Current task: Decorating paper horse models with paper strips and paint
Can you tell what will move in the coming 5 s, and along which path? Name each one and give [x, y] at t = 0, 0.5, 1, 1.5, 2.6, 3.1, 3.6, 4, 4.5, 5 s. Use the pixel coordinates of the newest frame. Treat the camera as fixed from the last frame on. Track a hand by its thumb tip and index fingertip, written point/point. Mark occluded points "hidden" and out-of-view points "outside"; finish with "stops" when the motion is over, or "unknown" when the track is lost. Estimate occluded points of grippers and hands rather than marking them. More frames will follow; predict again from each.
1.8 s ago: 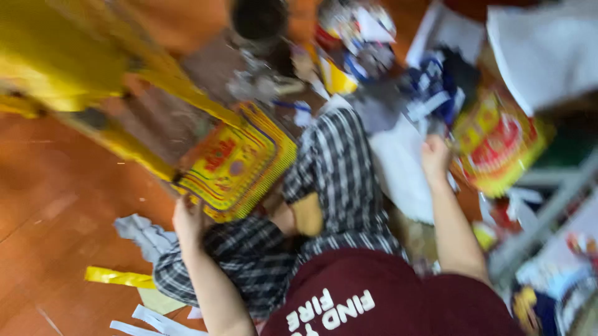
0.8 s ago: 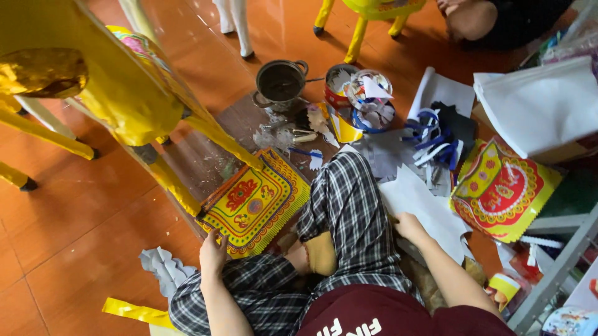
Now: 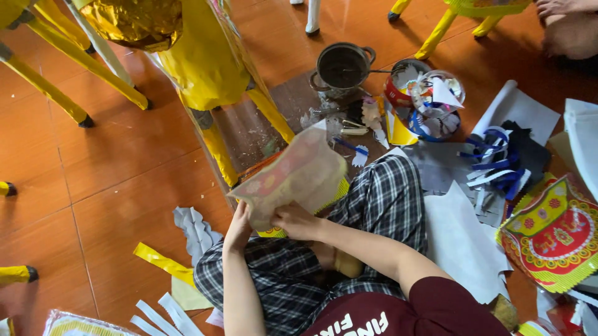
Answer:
red and yellow printed paper panel with white back: [294, 177] [289, 194] [288, 189] [285, 193] [294, 202] [299, 199] [297, 195] [298, 195] [295, 203] [292, 200]
thin glue brush stick: hidden hidden [336, 94] [332, 104] [331, 177] [272, 197] [269, 210] [274, 228] [307, 187] [333, 154]
left hand: [251, 202]/[247, 191] [258, 209]/[246, 199] [258, 211]/[245, 195] [253, 220]/[242, 197] [265, 211]/[259, 201] [267, 218]/[256, 207] [262, 223]/[260, 217] [251, 208]/[255, 212] [257, 222]/[258, 221] [251, 226]/[251, 218]
right hand: [284, 222]/[271, 221] [293, 170]/[291, 175] [348, 109]/[345, 100] [334, 108]/[327, 110] [345, 186]/[341, 178] [295, 205]/[284, 202] [290, 217]/[282, 216] [298, 237]/[291, 232] [355, 181]/[355, 184] [354, 149]/[352, 152]

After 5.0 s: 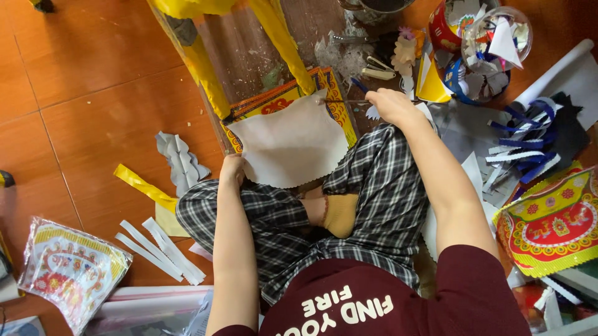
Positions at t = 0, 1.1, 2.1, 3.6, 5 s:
red and yellow printed paper panel with white back: [290, 142] [286, 145] [318, 158] [295, 184] [257, 82]
thin glue brush stick: [346, 102] [374, 37] hidden hidden hidden
left hand: [243, 163]/[244, 153] [246, 156]/[246, 159] [287, 167]/[284, 147] [237, 141]/[246, 131] outside
right hand: [372, 100]/[369, 103] [390, 54]/[390, 51] [273, 134]/[277, 132] [304, 181]/[301, 189] outside

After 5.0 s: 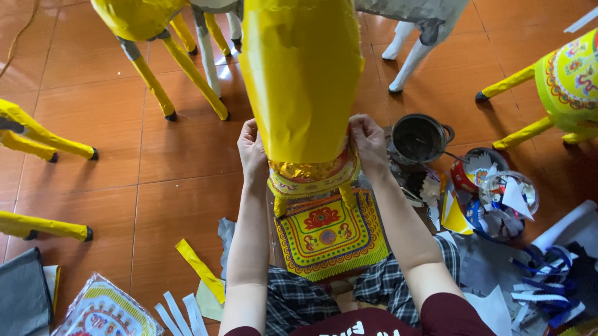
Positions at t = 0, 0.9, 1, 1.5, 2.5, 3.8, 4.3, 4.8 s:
red and yellow printed paper panel with white back: [313, 182] [317, 174] [322, 171] [325, 166] [322, 196] [296, 184] [298, 188] [303, 182]
left hand: [264, 123]/[265, 123] [264, 132]/[261, 127] [266, 130]/[264, 125] [302, 92]/[301, 86] [262, 140]/[264, 137] [294, 253]/[293, 241] [343, 173]/[350, 169] [311, 124]/[303, 114]
right hand: [351, 117]/[348, 128] [345, 109]/[341, 114] [345, 107]/[343, 109] [342, 101]/[342, 103] [386, 135]/[392, 138] [335, 200]/[340, 175] [334, 197]/[340, 193] [332, 198]/[336, 195]

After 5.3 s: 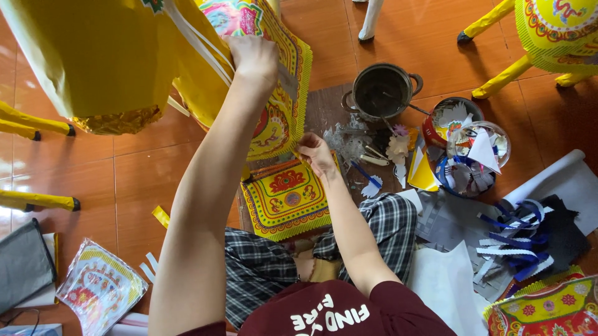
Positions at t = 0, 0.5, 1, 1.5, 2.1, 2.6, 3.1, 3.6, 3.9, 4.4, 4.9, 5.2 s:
yellow paper horse model: [234, 75] [234, 75] [234, 75] [234, 75] [267, 100] [269, 101] [249, 107] [249, 112] [267, 93] [303, 78] [337, 68] [331, 70]
red and yellow printed paper panel with white back: [266, 129] [265, 126] [242, 131] [257, 133] [278, 144] [286, 142] [253, 151] [243, 159] [253, 140] [289, 136] [271, 135] [278, 133]
left hand: [271, 62]/[260, 55] [267, 52]/[254, 45] [285, 122]/[284, 108] [319, 162]/[321, 153] [271, 170]/[261, 152] [309, 188]/[305, 173] [310, 160]/[285, 178] [305, 158]/[287, 186] [303, 179]/[303, 176] [264, 141]/[269, 134] [282, 143]/[281, 128] [279, 144]/[278, 129]
right hand: [296, 146]/[300, 140] [300, 145]/[302, 141] [298, 142]/[305, 138] [305, 148]/[306, 145] [296, 137]/[311, 117] [305, 106]/[306, 81] [282, 105]/[273, 66] [277, 105]/[274, 66] [295, 136]/[311, 107] [350, 215]/[354, 212] [252, 174]/[240, 151] [267, 196]/[261, 170]

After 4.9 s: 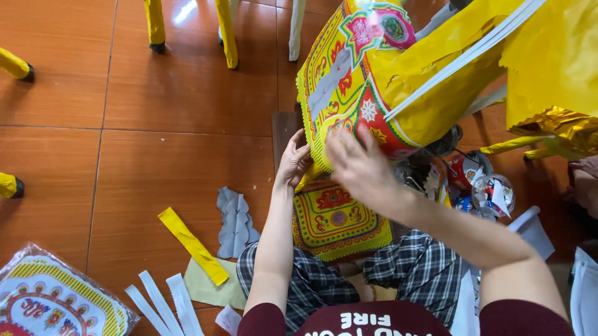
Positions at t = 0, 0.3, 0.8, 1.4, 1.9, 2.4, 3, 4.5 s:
yellow paper horse model: [378, 89] [371, 89] [361, 91] [410, 95] [423, 104] [354, 78] [338, 100] [362, 101]
red and yellow printed paper panel with white back: [369, 135] [364, 135] [371, 133] [371, 133] [371, 133] [371, 133] [360, 136] [350, 166]
left hand: [308, 147]/[300, 132] [307, 147]/[298, 132] [293, 152]/[283, 141] [385, 77]/[378, 79] [337, 155]/[327, 140] [304, 163]/[294, 141] [306, 167]/[295, 146] [283, 173]/[268, 141]
right hand: [331, 174]/[328, 147] [312, 200]/[304, 172] [337, 262]/[330, 249] [367, 229]/[368, 227] [458, 99]/[460, 67] [371, 152]/[371, 134] [356, 154]/[355, 145] [309, 193]/[315, 192]

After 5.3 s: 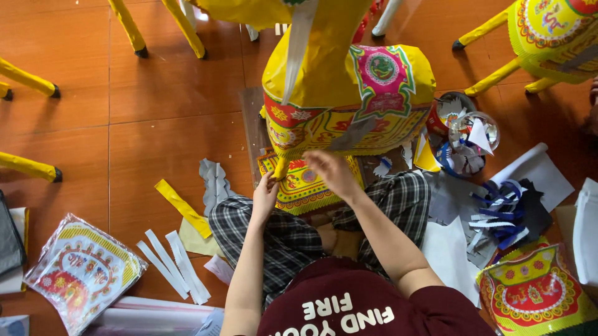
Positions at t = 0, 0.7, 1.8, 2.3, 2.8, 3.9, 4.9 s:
yellow paper horse model: [341, 93] [348, 92] [348, 94] [345, 88] [346, 96] [347, 94] [328, 95]
red and yellow printed paper panel with white back: [283, 123] [314, 119] [299, 120] [282, 114] [279, 120] [272, 128] [246, 135]
left hand: [277, 184]/[273, 171] [294, 172]/[286, 157] [289, 172]/[278, 164] [286, 174]/[287, 175] [296, 139]/[284, 133] [290, 126]/[292, 129] [297, 124]/[293, 127]
right hand: [308, 162]/[303, 154] [329, 130]/[339, 110] [312, 135]/[312, 134] [279, 153]/[279, 150] [284, 163]/[282, 157] [429, 103]/[444, 85] [286, 110]/[330, 68]

